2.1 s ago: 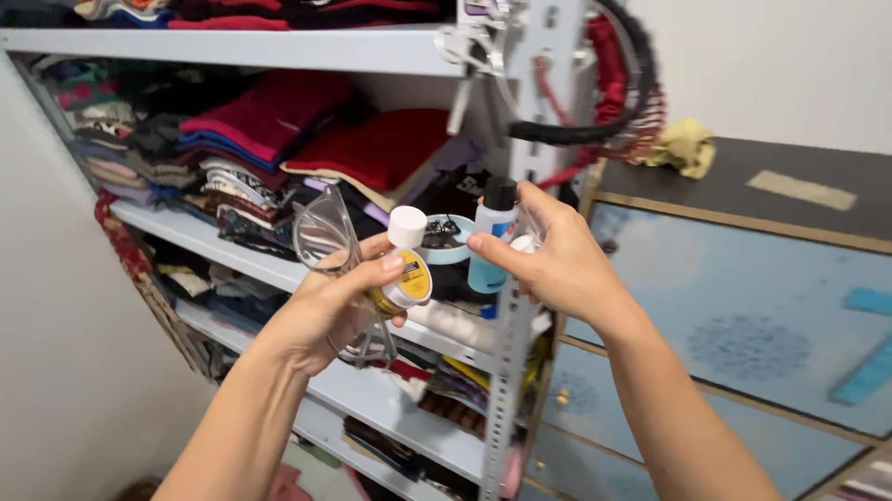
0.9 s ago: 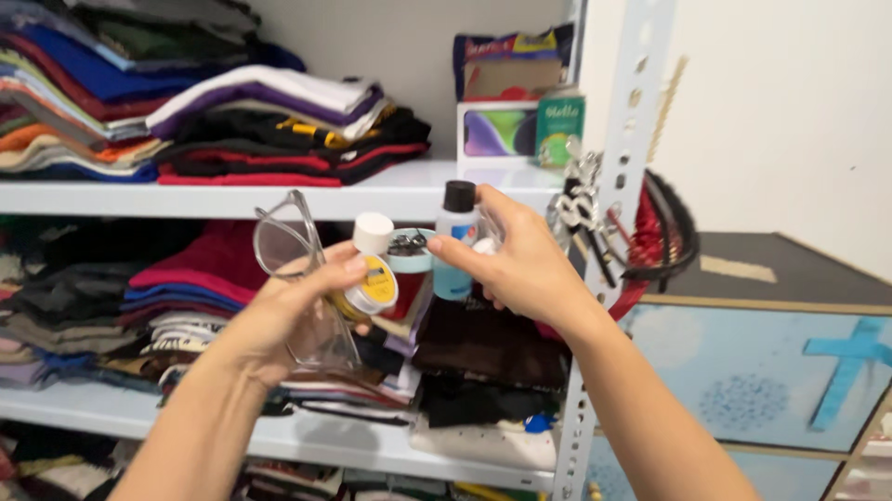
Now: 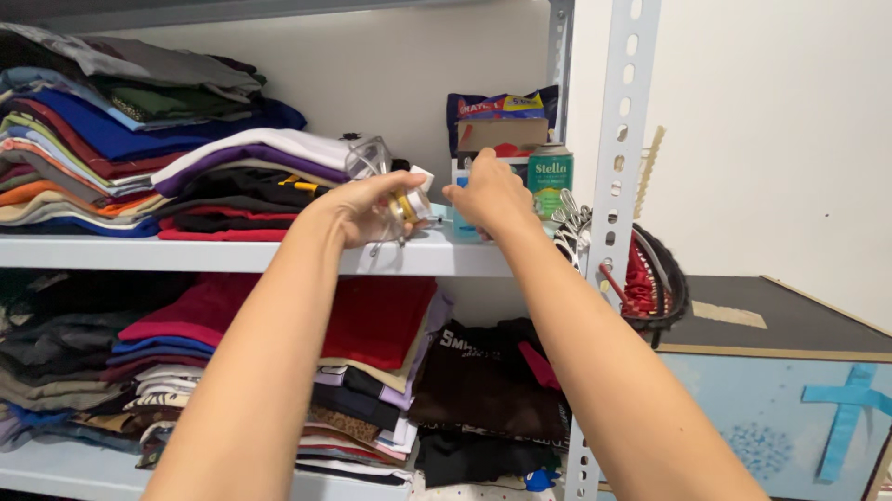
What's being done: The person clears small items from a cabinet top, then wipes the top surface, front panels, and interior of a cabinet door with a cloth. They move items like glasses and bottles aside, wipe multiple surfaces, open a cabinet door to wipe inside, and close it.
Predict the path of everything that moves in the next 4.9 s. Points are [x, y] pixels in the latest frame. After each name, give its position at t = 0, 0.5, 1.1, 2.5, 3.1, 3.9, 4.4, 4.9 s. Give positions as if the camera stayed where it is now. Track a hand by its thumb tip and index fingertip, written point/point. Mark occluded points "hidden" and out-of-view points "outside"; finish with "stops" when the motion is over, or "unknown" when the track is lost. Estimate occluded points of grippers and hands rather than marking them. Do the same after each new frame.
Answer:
yellow cloth: [732, 294] [732, 294] [732, 294] [732, 294] [732, 294] [649, 281] [582, 289] [643, 316]
clear-framed glasses: [374, 188] [390, 189] [397, 190] [401, 232] hidden hidden hidden hidden
small jar with yellow label: [410, 206] [423, 206] [436, 211] [436, 211] [436, 211] hidden hidden hidden
left hand: [419, 176]/[416, 186] [437, 180]/[429, 200] [425, 157]/[390, 189] [467, 335]/[465, 313] [751, 471]/[756, 436] [651, 329]/[649, 292] [650, 336]/[647, 326] [685, 328]/[651, 292]
right hand: [443, 191]/[482, 174] [445, 195]/[487, 159] [449, 173]/[494, 161] [483, 323]/[473, 307] [772, 439]/[765, 422] [655, 289]/[639, 265] [585, 291]/[575, 285] [646, 328]/[633, 321]

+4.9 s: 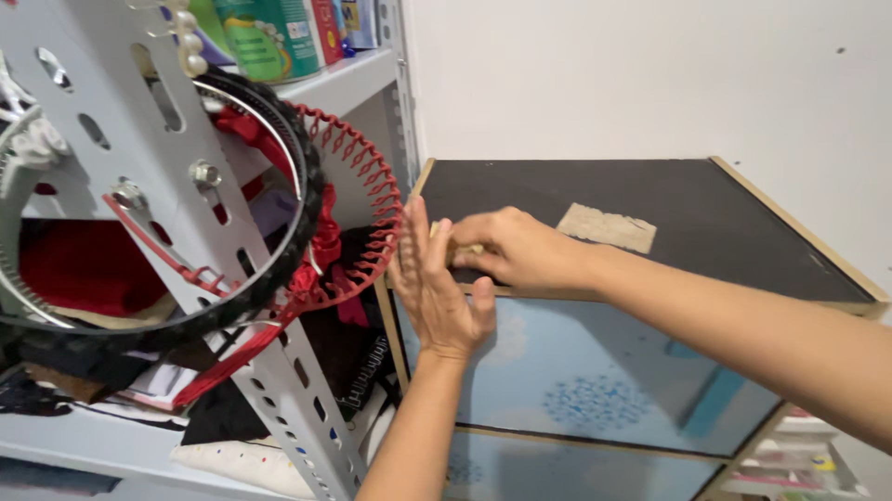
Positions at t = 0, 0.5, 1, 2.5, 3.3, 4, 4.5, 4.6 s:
yellow cloth: [460, 246] [591, 273] [806, 283] [763, 239] [731, 214] [708, 197] [439, 186] [433, 178]
left hand: [484, 273]/[443, 219] [478, 257]/[472, 226] [479, 257]/[482, 254] [471, 273]/[468, 231] [468, 270]/[429, 207] [470, 272]/[447, 210] [473, 272]/[459, 217] [473, 272]/[462, 218]
right hand: [468, 262]/[456, 251] [631, 287]/[573, 267] [810, 291]/[778, 273] [780, 249]/[754, 225] [408, 220]/[403, 214] [727, 205]/[709, 188] [435, 190]/[440, 182] [425, 191]/[425, 177]

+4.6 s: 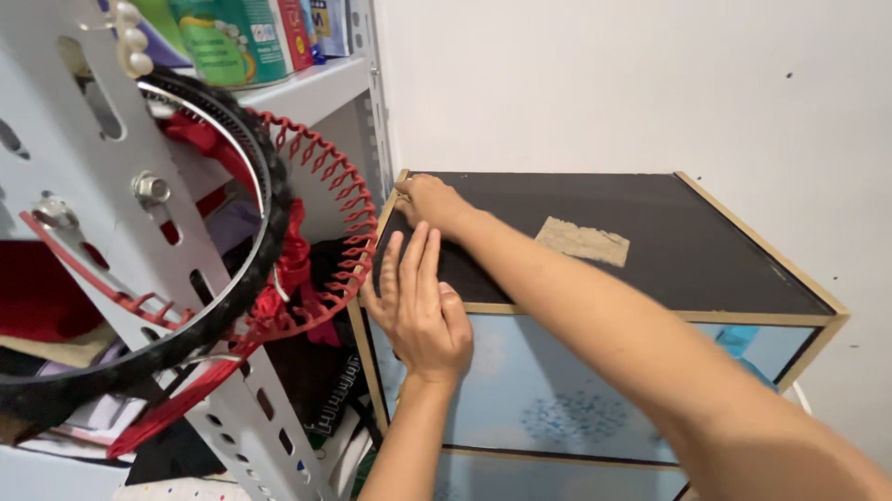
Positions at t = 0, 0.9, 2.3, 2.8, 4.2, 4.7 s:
yellow cloth: [404, 189] hidden hidden [366, 245] [394, 222] [346, 277]
left hand: [444, 286]/[431, 231] [443, 292]/[451, 267] [445, 290]/[454, 277] [446, 290]/[450, 274] [444, 291]/[451, 277] [441, 290]/[445, 271]
right hand: [396, 203]/[396, 189] [537, 173]/[535, 170] [499, 200]/[498, 197] [370, 265]/[342, 243] [369, 221]/[367, 210] [346, 287]/[339, 271]

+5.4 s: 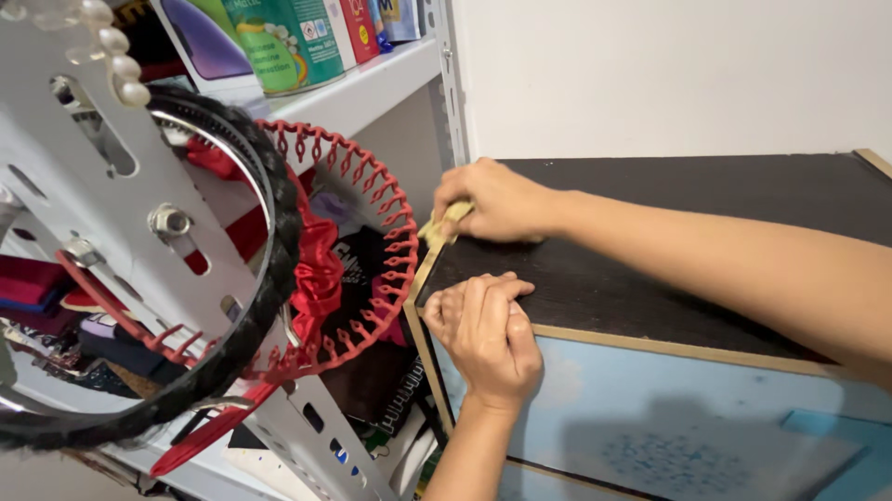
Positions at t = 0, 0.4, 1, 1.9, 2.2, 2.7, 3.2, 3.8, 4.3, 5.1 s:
yellow cloth: [446, 225] [413, 282] [473, 166] [471, 169] [472, 165] [461, 194] [555, 309] outside outside [830, 164]
left hand: [514, 307]/[523, 293] [511, 309]/[513, 297] [517, 312]/[522, 291] [510, 311]/[516, 292] [511, 311]/[516, 292] [515, 309]/[518, 289] [576, 330]/[520, 264] outside/[887, 269] outside outside
right hand: [448, 236]/[443, 223] [406, 290]/[391, 263] [484, 163]/[473, 158] [480, 164]/[476, 165] [484, 162]/[482, 158] [463, 199]/[455, 195] [557, 326]/[542, 316] outside outside [851, 161]/[840, 157]

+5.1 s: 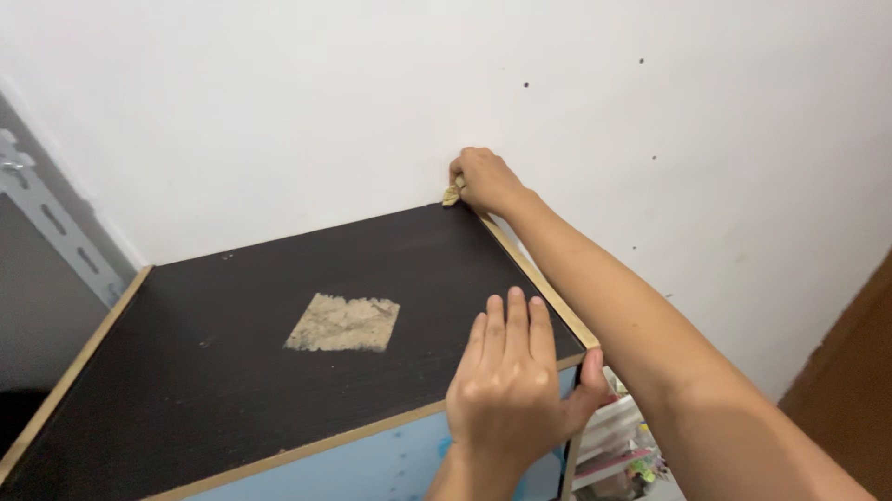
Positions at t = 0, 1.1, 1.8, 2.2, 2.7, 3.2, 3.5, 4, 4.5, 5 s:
yellow cloth: [454, 192] [573, 328] [510, 249] [453, 185] [473, 210] [566, 343] [511, 389] [504, 299] [544, 332] [547, 303]
left hand: [588, 347]/[529, 300] [545, 354]/[530, 290] [554, 351]/[533, 288] [553, 347]/[532, 313] [548, 347]/[529, 305] [535, 366]/[513, 312] [583, 450]/[475, 362] [514, 311]/[505, 282] [572, 329]/[572, 304] [534, 300]/[534, 278]
right hand: [465, 188]/[459, 186] [575, 333]/[566, 328] [509, 248]/[504, 247] [460, 183]/[458, 183] [480, 206]/[470, 209] [582, 352]/[564, 337] [540, 329]/[484, 321] [563, 251]/[515, 249] [596, 303]/[559, 278] [604, 302]/[559, 284]

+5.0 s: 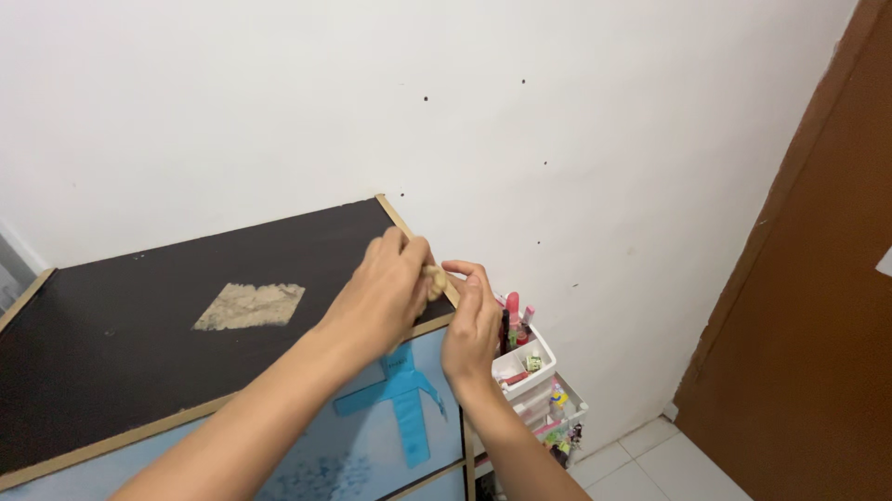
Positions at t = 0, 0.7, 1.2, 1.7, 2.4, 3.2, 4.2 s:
yellow cloth: [433, 283] [393, 223] [376, 197] [418, 259] [418, 246] [374, 190] [399, 313]
left hand: [423, 281]/[421, 263] [366, 200]/[363, 186] [369, 203]/[366, 188] [414, 257]/[409, 245] [403, 246]/[402, 226] [365, 193]/[368, 179] [400, 314]/[388, 295]
right hand: [477, 277]/[445, 267] [466, 281]/[443, 265] [452, 290]/[442, 276] [450, 292]/[437, 277] [461, 290]/[449, 274] [463, 297]/[451, 285] [462, 292]/[453, 281]

